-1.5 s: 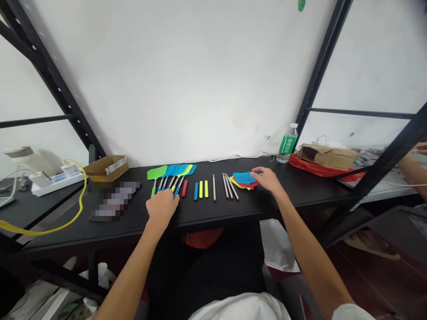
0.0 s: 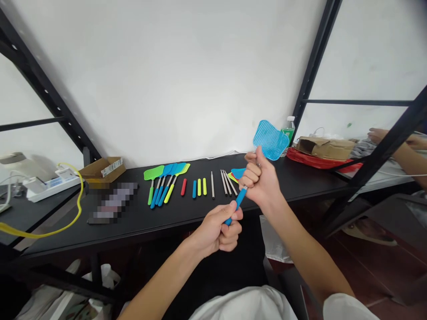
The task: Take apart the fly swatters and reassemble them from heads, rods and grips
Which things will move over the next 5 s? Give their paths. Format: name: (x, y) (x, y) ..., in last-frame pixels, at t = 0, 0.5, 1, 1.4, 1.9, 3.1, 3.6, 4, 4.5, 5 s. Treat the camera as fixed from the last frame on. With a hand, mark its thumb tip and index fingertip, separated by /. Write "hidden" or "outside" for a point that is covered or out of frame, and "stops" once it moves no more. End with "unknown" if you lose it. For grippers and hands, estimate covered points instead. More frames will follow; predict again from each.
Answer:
blue swatter head: (270, 140) (283, 129) (254, 135) (246, 137) (242, 138) (189, 157) (162, 151) (164, 152) (161, 153) (158, 154)
metal rod: (250, 179) (263, 172) (249, 177) (247, 180) (247, 181) (222, 215) (229, 199) (227, 190) (217, 183) hidden
blue grip: (236, 204) (191, 187) (192, 185) (190, 187) (191, 185) hidden (185, 193) stops
left hand: (236, 200)/(234, 220) (192, 189)/(191, 185) (189, 190)/(187, 184) (190, 191)/(188, 187) (191, 190)/(192, 187) (199, 179)/(201, 182) (179, 171)/(181, 174) (184, 172)/(186, 176) (185, 172)/(188, 177) (186, 173)/(189, 178)
right hand: (261, 143)/(257, 158) (271, 143)/(270, 147) (249, 154)/(248, 155) (244, 155)/(244, 158) (242, 156)/(243, 161) (202, 188)/(209, 200) (222, 169)/(230, 184) (221, 164)/(223, 172) (213, 176)/(213, 169) (207, 178)/(209, 174)

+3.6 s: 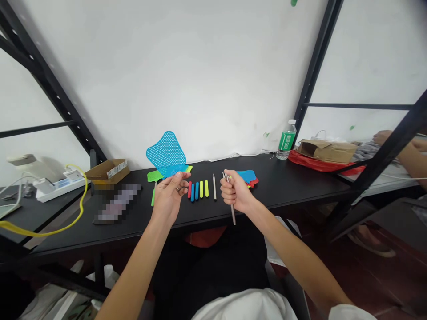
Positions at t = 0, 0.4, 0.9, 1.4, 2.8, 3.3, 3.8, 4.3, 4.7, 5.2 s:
blue swatter head: (167, 154) (169, 155) (166, 156) (165, 157) (245, 176) (253, 173) stops
metal rod: (231, 201) (229, 192) (219, 185) hidden hidden hidden hidden hidden hidden hidden
yellow swatter head: (189, 169) (189, 169) (189, 169) (189, 169) (189, 169) (191, 164) (248, 148) (268, 161) (273, 166) (278, 166)
metal rod: (178, 181) (178, 181) (178, 181) (178, 181) (178, 181) (183, 173) (226, 164) (239, 172) (241, 176) (239, 179)
yellow grip: hidden hidden hidden hidden (175, 190) (176, 179) (206, 178) (213, 183) (210, 184) (211, 186)
left hand: (182, 173)/(185, 176) (187, 174)/(189, 178) (188, 174)/(191, 179) (190, 175)/(192, 180) (177, 196)/(170, 202) (173, 184)/(171, 189) (201, 186)/(198, 184) (208, 190)/(204, 186) (203, 189)/(201, 187) (196, 187)/(184, 204)
right hand: (224, 171)/(232, 186) (223, 166)/(225, 174) (216, 179)/(215, 171) (210, 180)/(212, 176) (254, 175)/(255, 172) (253, 169)/(253, 168) (237, 162)/(225, 171) (233, 164)/(240, 181) (229, 168)/(241, 189) (229, 172)/(241, 193)

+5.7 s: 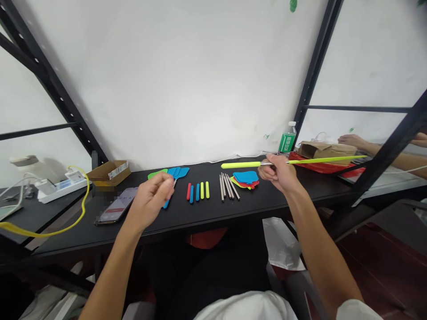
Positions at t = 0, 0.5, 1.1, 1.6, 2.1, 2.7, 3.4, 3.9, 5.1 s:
yellow swatter head: (324, 160) (279, 165) (309, 186) (283, 176) (271, 164) (299, 164) (235, 155) (225, 156) (157, 154)
metal rod: (274, 164) (243, 180) (246, 188) (240, 177) (241, 175) (246, 165) (244, 186) (255, 186) (216, 189)
yellow grip: (241, 164) (217, 189) (208, 190) (208, 179) (214, 183) (186, 173) (184, 190) (184, 189) (181, 194)
left hand: (173, 181)/(173, 190) (199, 194)/(190, 206) (192, 180)/(179, 202) (191, 182)/(191, 187) (199, 189)/(201, 190) (172, 176)/(173, 191) (184, 195)/(179, 197) (189, 192)/(188, 194) (173, 174)/(172, 174)
right hand: (264, 156)/(273, 177) (234, 172)/(249, 193) (238, 180)/(248, 202) (235, 168)/(239, 188) (232, 168)/(239, 187) (252, 161)/(248, 168) (240, 180)/(235, 172) (239, 169)/(238, 175) (210, 179)/(210, 169)

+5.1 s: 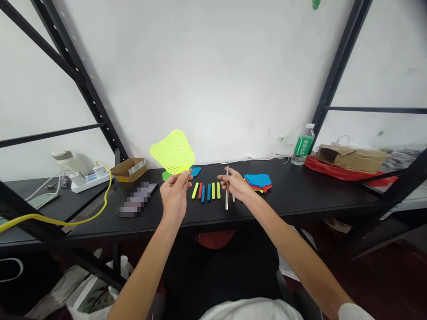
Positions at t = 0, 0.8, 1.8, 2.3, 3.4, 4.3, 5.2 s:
yellow swatter head: (173, 152) (185, 159) (263, 178) (262, 179) (266, 175) stops
blue swatter head: (195, 171) (195, 171) (195, 171) (193, 170) (225, 146) (285, 168) (305, 168)
metal rod: hidden hidden (186, 183) (186, 182) (209, 163) (252, 178) (253, 175)
blue grip: hidden hidden (182, 190) (183, 189) (199, 174) (228, 187) (217, 179)
left hand: (188, 172)/(186, 172) (200, 176)/(200, 175) (182, 194)/(177, 195) (182, 192)/(179, 196) (197, 180)/(196, 181) (224, 193)/(221, 189) (205, 181)/(200, 195)
right hand: (222, 178)/(221, 169) (222, 180)/(218, 176) (269, 178)/(272, 172) (266, 177)/(267, 177) (264, 169)/(263, 170) (242, 170)/(250, 187) (253, 169)/(261, 183)

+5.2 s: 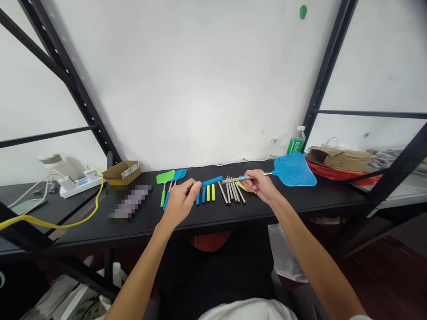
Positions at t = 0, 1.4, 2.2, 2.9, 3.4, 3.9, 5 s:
blue swatter head: (294, 170) (231, 157) (202, 172) (201, 169) (196, 169) (193, 170) (256, 178)
metal rod: (247, 177) (254, 193) (240, 211) (232, 215) (227, 219) (229, 214) (294, 173)
blue grip: (211, 181) (187, 191) (187, 193) stops
left hand: (199, 184)/(194, 198) (186, 195)/(182, 199) (212, 192)/(214, 194) (213, 186)/(214, 196) (212, 185)/(204, 198) (207, 181)/(200, 196) (257, 175)/(250, 183)
right hand: (247, 171)/(254, 184) (239, 172)/(236, 177) (222, 188)/(224, 196) (215, 189)/(216, 198) (211, 191)/(211, 202) (210, 192)/(211, 203) (292, 150)/(292, 155)

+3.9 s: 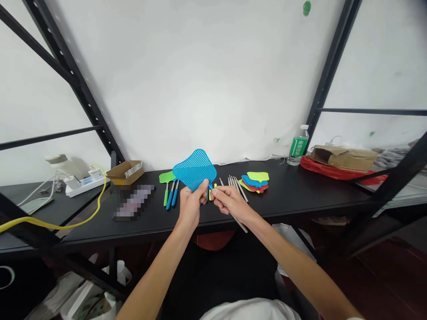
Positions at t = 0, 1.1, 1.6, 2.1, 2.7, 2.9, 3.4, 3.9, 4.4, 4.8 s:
blue swatter head: (195, 170) (260, 178) (246, 174) stops
metal rod: (232, 213) (299, 172) (240, 210) (228, 216) (223, 220) (223, 220) (222, 221) (222, 223) (225, 204) (230, 183)
left hand: (210, 180)/(202, 195) (260, 174)/(252, 183) (230, 188)/(232, 200) (220, 191)/(217, 208) (217, 193)/(218, 204) (218, 194)/(217, 206) (217, 192)/(220, 205) (216, 192)/(217, 205) (208, 186)/(209, 200) (171, 184)/(172, 188)
right hand: (213, 191)/(214, 202) (295, 148)/(295, 154) (230, 190)/(234, 203) (217, 196)/(222, 211) (211, 204)/(214, 220) (211, 204)/(214, 220) (210, 205)/(214, 223) (209, 204)/(212, 220) (217, 181)/(215, 192) (223, 168)/(224, 168)

